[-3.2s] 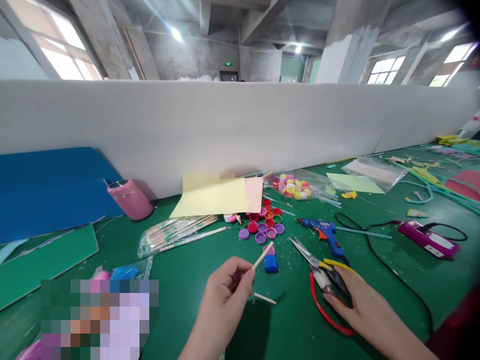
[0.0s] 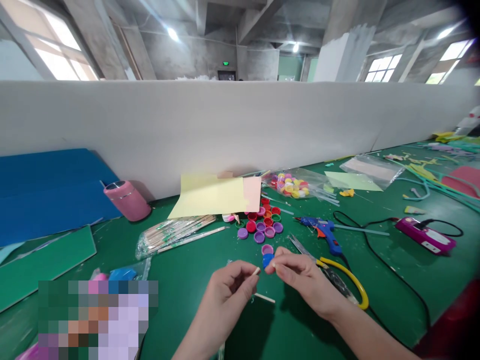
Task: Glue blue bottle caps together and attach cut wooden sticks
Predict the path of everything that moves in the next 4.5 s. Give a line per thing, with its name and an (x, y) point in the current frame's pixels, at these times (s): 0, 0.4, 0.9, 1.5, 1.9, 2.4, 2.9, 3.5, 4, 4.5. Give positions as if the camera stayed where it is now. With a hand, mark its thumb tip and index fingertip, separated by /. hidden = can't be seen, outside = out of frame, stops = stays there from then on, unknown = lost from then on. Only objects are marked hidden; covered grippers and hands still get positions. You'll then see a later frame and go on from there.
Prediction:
scissors with red and yellow handles: (325, 272) (325, 272) (325, 272) (320, 274) (314, 283) (299, 296) (300, 298) (301, 309) (301, 311) (299, 291)
long wooden stick: (250, 278) (250, 274) (253, 289) (250, 289) (247, 287) (243, 280) (245, 280) stops
short wooden stick piece: (273, 265) (263, 268) (260, 265) (256, 264) (252, 264) (251, 266) (253, 269) (258, 276) (258, 276) (262, 275)
left hand: (261, 278)/(263, 282) (258, 265)/(263, 269) (260, 265)/(266, 275) (255, 263)/(261, 266) (253, 262)/(257, 271) (251, 266)/(256, 271) (255, 272)/(260, 278) (261, 273)/(264, 288) (261, 275)/(263, 288) (260, 272)/(265, 280)
right hand: (275, 266)/(265, 276) (267, 266)/(255, 265) (300, 268)/(293, 258) (338, 296)/(330, 268) (316, 305)/(309, 271) (312, 336)/(296, 272) (306, 338)/(293, 277) (300, 332)/(293, 305) (298, 328)/(296, 311) (292, 302)/(296, 298)

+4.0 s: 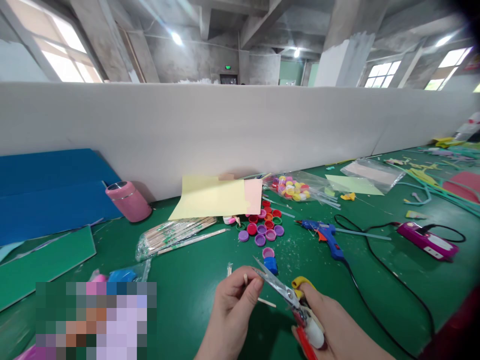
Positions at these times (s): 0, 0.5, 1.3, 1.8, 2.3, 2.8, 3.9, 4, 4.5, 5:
scissors with red and yellow handles: (305, 316) (302, 295) (308, 307) (309, 311) (307, 296) (303, 304) (307, 301) (307, 301) (307, 300) (318, 277)
long wooden stick: (248, 284) (249, 283) (248, 282) (249, 282) (252, 279) (252, 286) (251, 283) (251, 283) (240, 280) (230, 277)
short wooden stick piece: (260, 279) (264, 278) (259, 276) (259, 276) (263, 272) hidden hidden hidden hidden (237, 255)
left hand: (263, 278)/(266, 292) (262, 275)/(268, 284) (258, 274)/(264, 285) (260, 275)/(264, 289) (262, 271)/(270, 281) (256, 280)/(268, 266) (263, 284)/(277, 279) (262, 284)/(275, 276) (265, 284)/(276, 277) (235, 253)/(243, 250)
right hand: (300, 334)/(298, 316) (294, 307)/(298, 302) (302, 332)/(306, 310) (299, 332)/(303, 315) (298, 316)/(304, 301) (301, 326)/(301, 301) (302, 322)/(308, 302) (303, 322)/(310, 304) (297, 314)/(307, 302) (325, 290)/(325, 273)

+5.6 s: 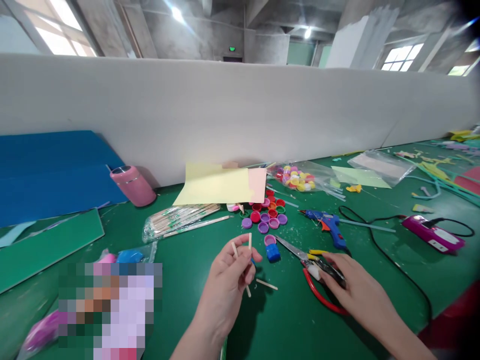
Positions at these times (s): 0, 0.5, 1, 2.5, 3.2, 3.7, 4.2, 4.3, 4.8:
scissors with red and yellow handles: (315, 267) (324, 260) stops
long wooden stick: (241, 270) (258, 267) (259, 261) (261, 271) (262, 272) (265, 257) stops
short wooden stick piece: (250, 246) (274, 260) (264, 251) (266, 244) (267, 249) (270, 241) stops
left hand: (251, 247)/(251, 239) (276, 268)/(274, 252) (263, 262)/(273, 245) (268, 254)/(274, 275) (268, 254)/(275, 270) (266, 255)/(275, 261) stops
right hand: (322, 271)/(319, 258) (268, 250)/(263, 263) (256, 254)/(258, 256) (256, 246)/(265, 251) (259, 241)/(268, 253) (265, 232)/(274, 245) stops

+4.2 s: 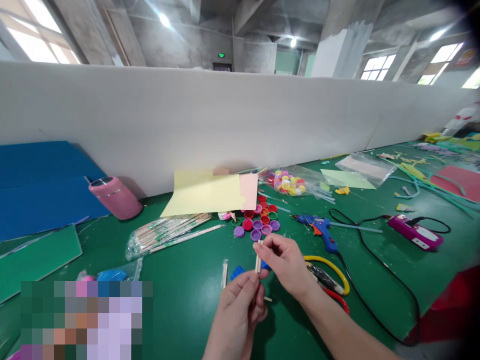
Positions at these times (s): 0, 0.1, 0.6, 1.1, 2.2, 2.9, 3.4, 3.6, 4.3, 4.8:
scissors with red and yellow handles: (317, 276) (317, 276) (317, 276) (317, 276) (317, 273) (286, 301) (282, 298) (282, 298) (281, 303) (284, 310)
long wooden stick: (257, 272) (256, 272) (257, 271) (219, 251) (237, 256) (242, 260) (250, 268) (252, 268) (253, 270) (255, 272)
short wooden stick piece: (259, 259) (260, 259) (260, 258) (252, 315) (255, 312) stops
left hand: (261, 271)/(269, 276) (261, 271)/(269, 276) (261, 272)/(268, 278) (224, 253)/(230, 255) (239, 259)/(247, 265) (245, 267)/(252, 277) (249, 275)/(256, 285) (250, 277)/(258, 287) (250, 279)/(257, 291) (249, 281)/(255, 295)
right hand: (256, 245)/(266, 259) (256, 245)/(266, 259) (256, 245)/(266, 259) (248, 320)/(256, 316) (327, 289)/(316, 266) (300, 336)/(285, 281) (292, 325)/(281, 282) (289, 316)/(281, 280) (289, 332)/(281, 298) (292, 330)/(286, 308)

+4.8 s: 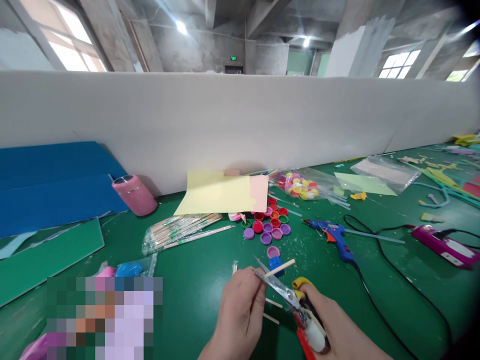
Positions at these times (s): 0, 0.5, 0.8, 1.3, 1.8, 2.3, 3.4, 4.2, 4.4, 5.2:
scissors with red and yellow handles: (305, 320) (302, 315) (302, 317) (303, 318) (302, 317) (299, 314) (297, 315) (298, 319) (298, 318) (318, 295)
long wooden stick: (267, 275) (265, 273) (265, 273) (265, 274) (263, 273) (263, 270) (262, 267) (262, 270) (263, 268) (247, 257)
left hand: (262, 284)/(268, 299) (262, 278)/(267, 293) (263, 274)/(265, 295) (263, 275)/(261, 297) (260, 275)/(258, 296) (261, 273)/(262, 289) (261, 271)/(261, 288) (259, 270)/(258, 290) (261, 272)/(260, 288) (245, 262)/(251, 275)
right hand: (305, 339)/(298, 316) (300, 331)/(293, 308) (301, 334)/(295, 316) (300, 333)/(292, 311) (298, 333)/(292, 312) (294, 328)/(290, 311) (290, 330)/(287, 311) (289, 336)/(289, 317) (288, 335)/(290, 319) (309, 308)/(308, 285)

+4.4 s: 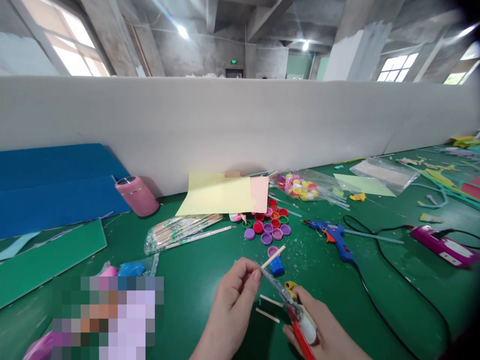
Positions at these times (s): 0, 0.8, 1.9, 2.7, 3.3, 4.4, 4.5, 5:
scissors with red and yellow handles: (298, 315) (318, 294) (337, 279) stops
long wooden stick: (263, 266) (248, 255) (266, 277) (266, 276) (259, 285) (258, 265) (260, 265) (261, 272)
left hand: (261, 269)/(261, 285) (246, 260)/(252, 272) (263, 281)/(265, 281) (259, 279)/(262, 285) (250, 293)/(257, 299) (256, 273)/(261, 276) (257, 273)/(262, 278) (262, 279)/(266, 290)
right hand: (288, 332)/(290, 316) (309, 306)/(308, 284) (276, 279)/(270, 278) (272, 278)/(274, 287) (266, 286)/(266, 295) (272, 270)/(265, 268) (275, 266)/(268, 266) (272, 258)/(271, 271)

